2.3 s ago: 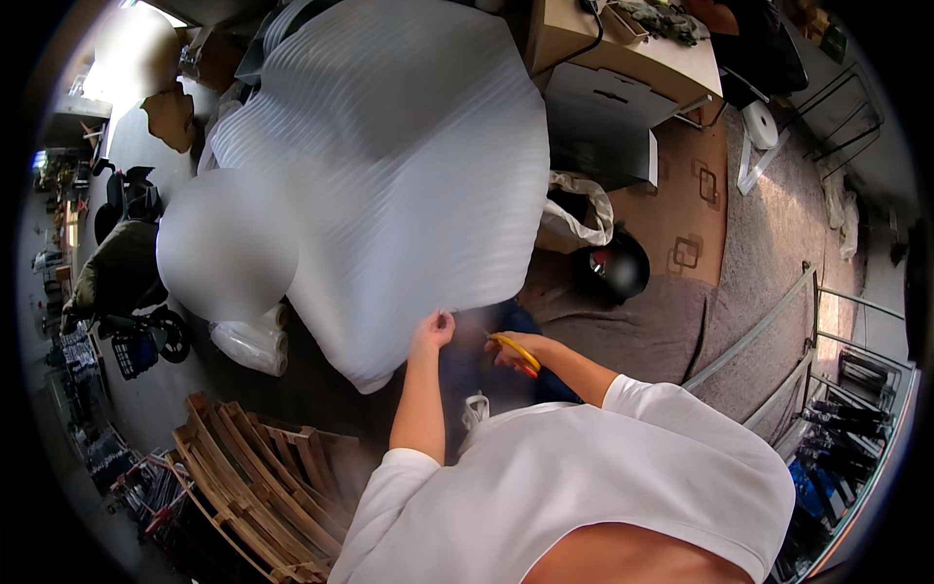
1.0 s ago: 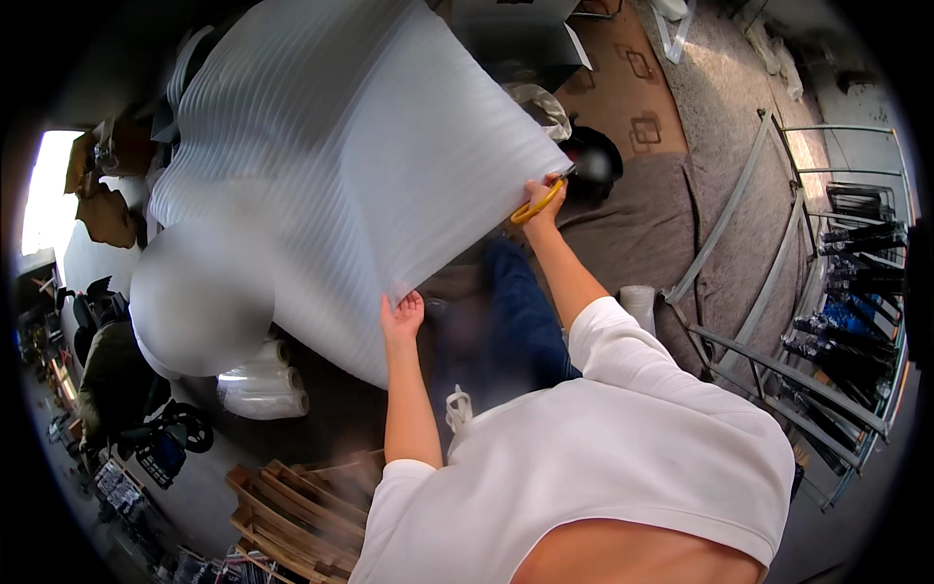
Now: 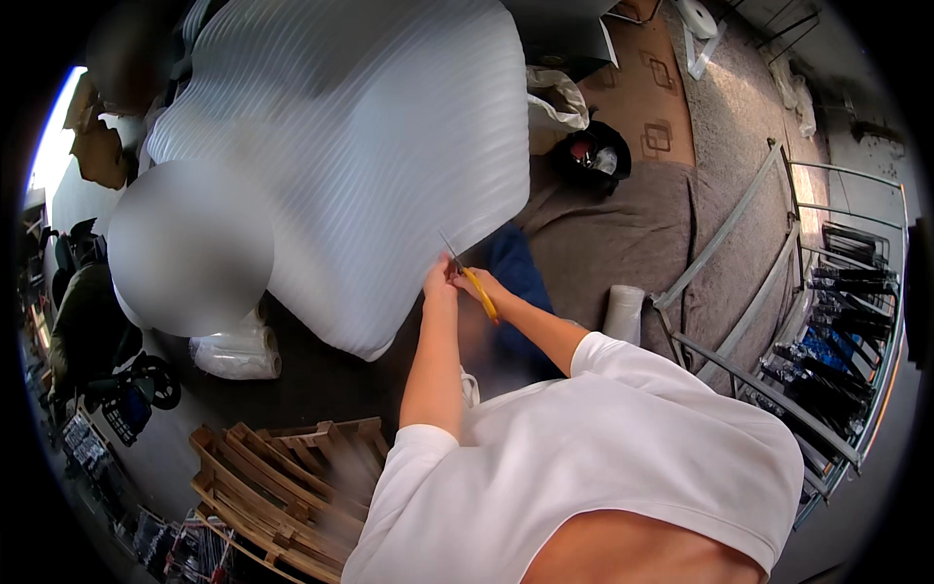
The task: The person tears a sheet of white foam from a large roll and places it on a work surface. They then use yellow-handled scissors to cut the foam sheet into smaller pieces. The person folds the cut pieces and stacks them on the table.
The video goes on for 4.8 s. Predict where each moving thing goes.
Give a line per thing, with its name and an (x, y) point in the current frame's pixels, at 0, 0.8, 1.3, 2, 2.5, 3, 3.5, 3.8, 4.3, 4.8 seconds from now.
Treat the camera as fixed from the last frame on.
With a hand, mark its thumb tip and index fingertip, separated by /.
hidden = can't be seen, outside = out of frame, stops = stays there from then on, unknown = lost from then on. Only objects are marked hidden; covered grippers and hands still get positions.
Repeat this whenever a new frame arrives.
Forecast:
yellow-handled scissors: (470, 277) (445, 253) (414, 210) (402, 194) (393, 197) (408, 186) (392, 148) (379, 121) (349, 88) (327, 79)
large white foam sheet: (358, 161) (343, 176) (323, 189) (309, 129) (310, 117) (309, 138) (310, 136) (315, 134) (313, 110) (312, 82)
left hand: (441, 251)/(443, 253) (435, 264)/(438, 267) (443, 285)/(442, 289) (410, 242)/(383, 235) (383, 203)/(378, 193) (393, 216)/(392, 208) (404, 230)/(403, 220) (417, 255)/(414, 245) (436, 285)/(432, 275) (406, 263)/(384, 247)
right hand: (453, 278)/(457, 282) (426, 238)/(438, 254) (393, 195)/(410, 214) (387, 192)/(402, 206) (378, 192)/(393, 204) (390, 175)/(403, 199) (375, 136)/(390, 162) (362, 112)/(376, 135) (331, 79)/(344, 99) (322, 83)/(323, 86)

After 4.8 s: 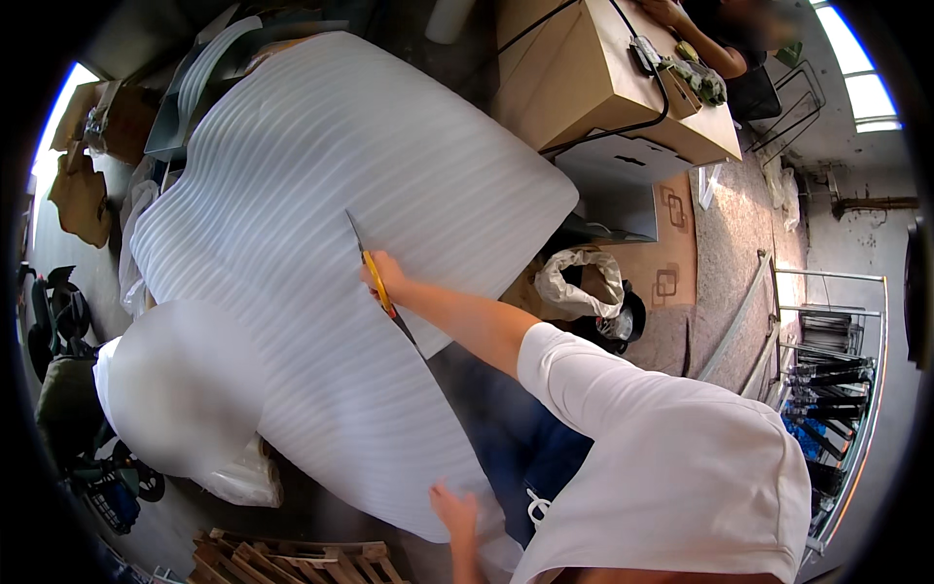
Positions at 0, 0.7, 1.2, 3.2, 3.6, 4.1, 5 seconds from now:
yellow-handled scissors: (369, 263) (363, 274) (346, 243) (315, 102) (347, 314) (350, 248) (502, 469)
large white foam sheet: (343, 248) (294, 231) (279, 219) (232, 242) (244, 273) (321, 380) (409, 473)
left hand: (467, 493)/(444, 477) (343, 309)/(333, 273) (335, 304)/(335, 267) (352, 350)/(334, 322) (349, 367)/(335, 342) (467, 454)/(428, 458) (452, 541)/(429, 548)
right hand: (364, 269)/(363, 270) (349, 280)/(358, 285) (328, 232)/(343, 259) (301, 109)/(308, 110) (329, 324)/(340, 305) (324, 265)/(330, 259) (493, 482)/(494, 461)

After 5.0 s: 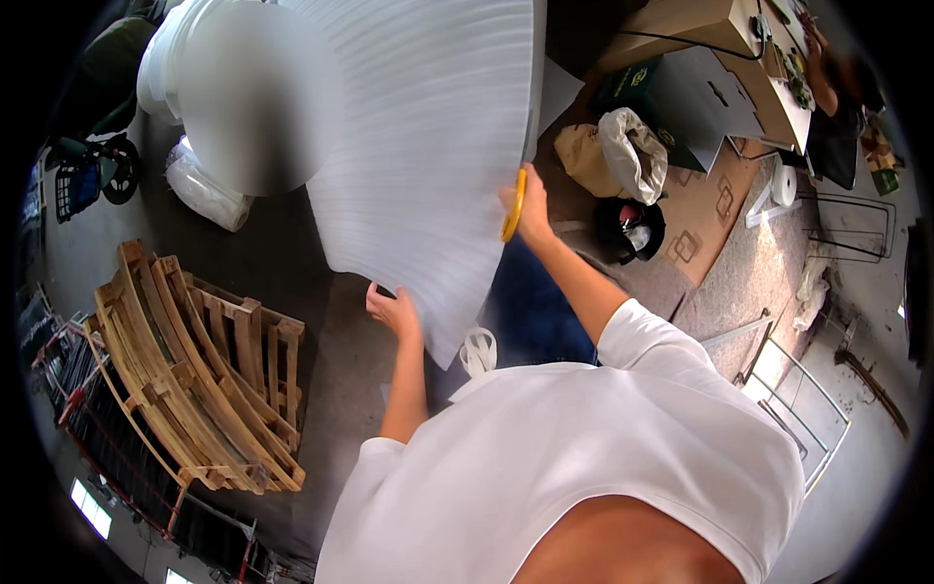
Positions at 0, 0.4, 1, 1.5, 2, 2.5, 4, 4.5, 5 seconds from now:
yellow-handled scissors: (521, 181) (537, 169) (682, 236) (503, 357) (490, 337) (530, 283) (424, 308) (426, 290) (424, 225)
large white foam sheet: (423, 153) (411, 127) (459, 149) (467, 159) (456, 173) (437, 125) (428, 147) (420, 147) (400, 128)
left hand: (400, 288)/(370, 286) (376, 271)/(399, 264) (412, 264)/(423, 261) (464, 262)/(468, 257) (445, 272)/(445, 273) (436, 270)/(440, 272) (417, 271)/(420, 280) (416, 278)/(421, 280) (424, 292)/(423, 296)
right hand: (505, 190)/(517, 171) (511, 180)/(517, 171) (653, 233)/(668, 212) (494, 358)/(500, 350) (476, 336)/(484, 331) (506, 275)/(522, 271) (417, 305)/(427, 309) (416, 278)/(427, 288) (414, 211)/(421, 225)

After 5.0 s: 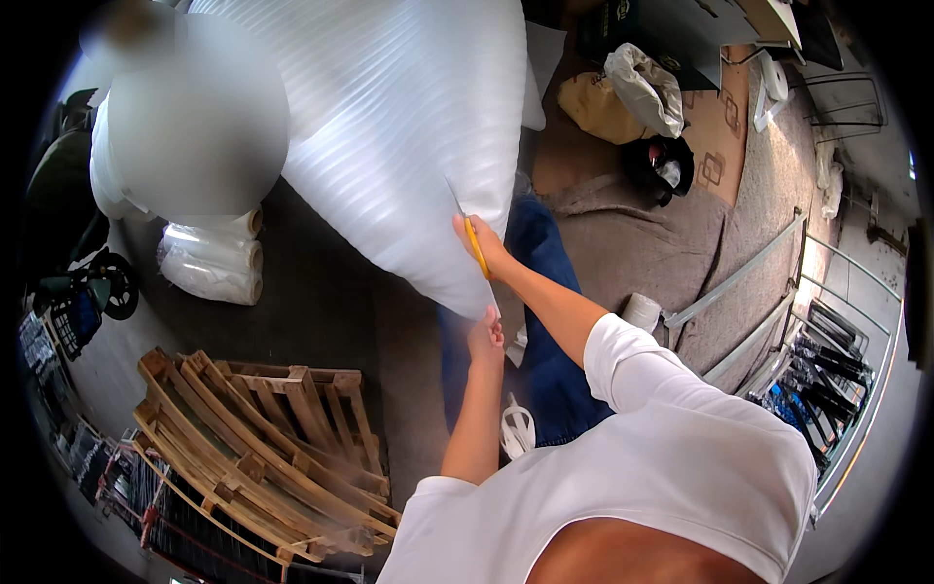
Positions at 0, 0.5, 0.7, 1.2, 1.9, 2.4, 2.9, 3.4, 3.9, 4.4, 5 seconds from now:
yellow-handled scissors: (468, 231) (429, 126) (412, 88) (383, 70) (369, 42) (359, 20) outside outside outside stops
large white foam sheet: (401, 131) (378, 93) (373, 75) (361, 22) (321, 1) outside outside outside outside outside outside
left hand: (490, 305)/(490, 310) (503, 327)/(503, 335) (508, 338)/(507, 346) (481, 285)/(443, 294) (365, 101)/(351, 71) (376, 115)/(359, 79) (379, 128)/(363, 96) (355, 36)/(317, 16) outside outside outside
right hand: (454, 219)/(464, 232) (414, 114)/(423, 133) (396, 76)/(404, 97) (374, 71)/(375, 72) (357, 49)/(360, 48) (340, 23)/(348, 30) outside/(337, 4) outside outside outside outside

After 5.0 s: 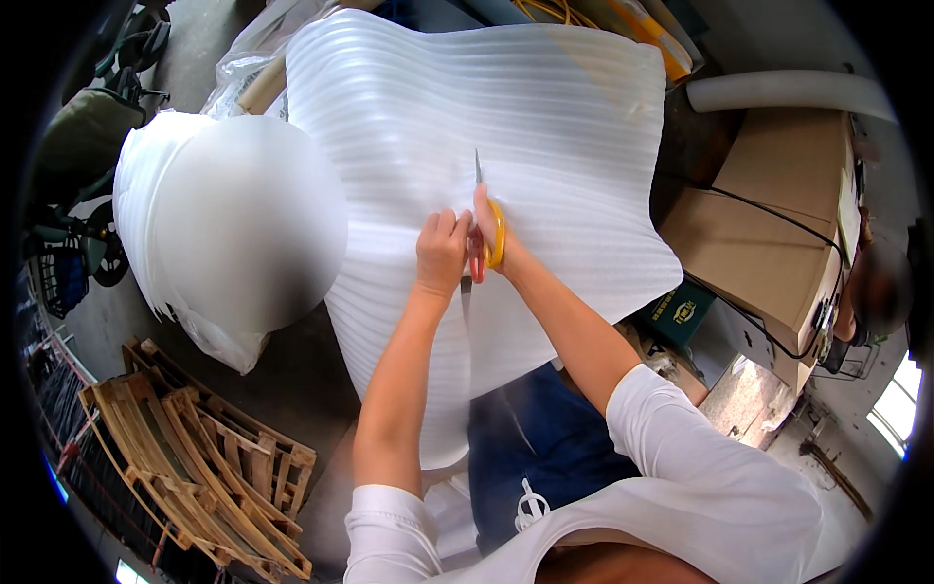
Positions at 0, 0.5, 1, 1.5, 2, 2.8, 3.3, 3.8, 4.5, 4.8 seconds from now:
yellow-handled scissors: (483, 216) (476, 143) (477, 74) outside outside outside (484, 149) (573, 237) (557, 248) (554, 249)
large white foam sheet: (423, 204) (404, 184) (384, 168) (352, 131) (326, 205) (326, 205) (326, 205) (404, 202) (437, 160) (431, 152)
white foam strip: hidden hidden (544, 76) (544, 76) (544, 76) (557, 164) (551, 174) stops
left hand: (457, 229)/(469, 215) (447, 235)/(459, 222) (440, 243)/(455, 227) (412, 261)/(426, 236) (558, 218)/(516, 167) (560, 279)/(567, 268) (526, 325)/(524, 301) (481, 200)/(481, 174) (476, 174)/(480, 146) (423, 158)/(427, 140)
right hand: (483, 183)/(466, 219) (470, 117)/(452, 142) (472, 48)/(459, 78) outside/(452, 2) outside outside (448, 127)/(468, 166) (555, 230)/(554, 231) (546, 244)/(536, 248) (541, 250)/(535, 247)

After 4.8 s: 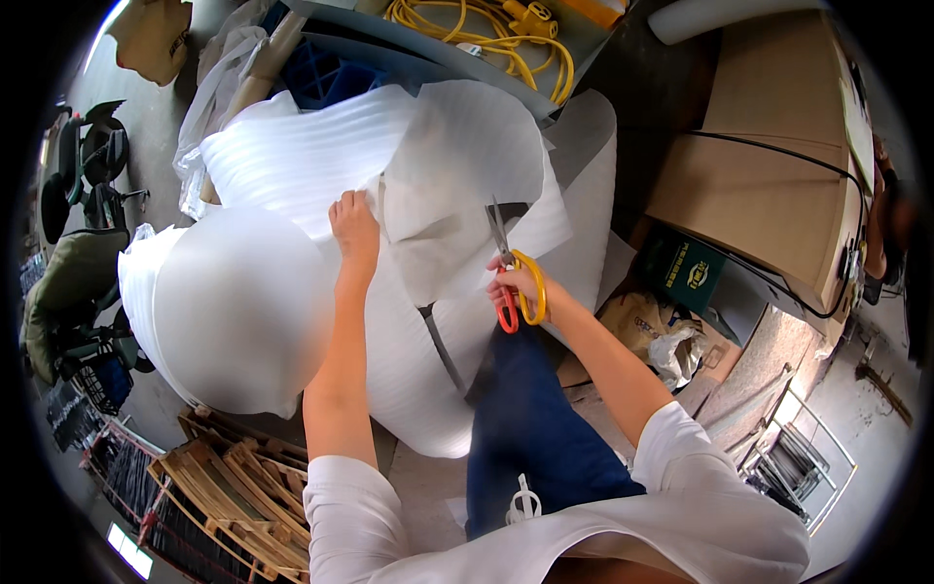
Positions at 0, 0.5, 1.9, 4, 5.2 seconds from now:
yellow-handled scissors: (511, 267) (446, 301) (558, 395) (839, 310) (839, 310)
large white foam sheet: (336, 234) (311, 305) (327, 288) (385, 403) (385, 403)
white foam strip: (482, 182) (482, 182) (482, 182) (706, 453) (712, 575)
left hand: (361, 210)/(358, 192) (278, 337)/(279, 318) (404, 335)/(406, 318) (744, 504)/(776, 494) unknown
right hand: (495, 275)/(492, 269) (440, 309)/(426, 297) (538, 392)/(538, 388) (733, 440)/(730, 403) unknown

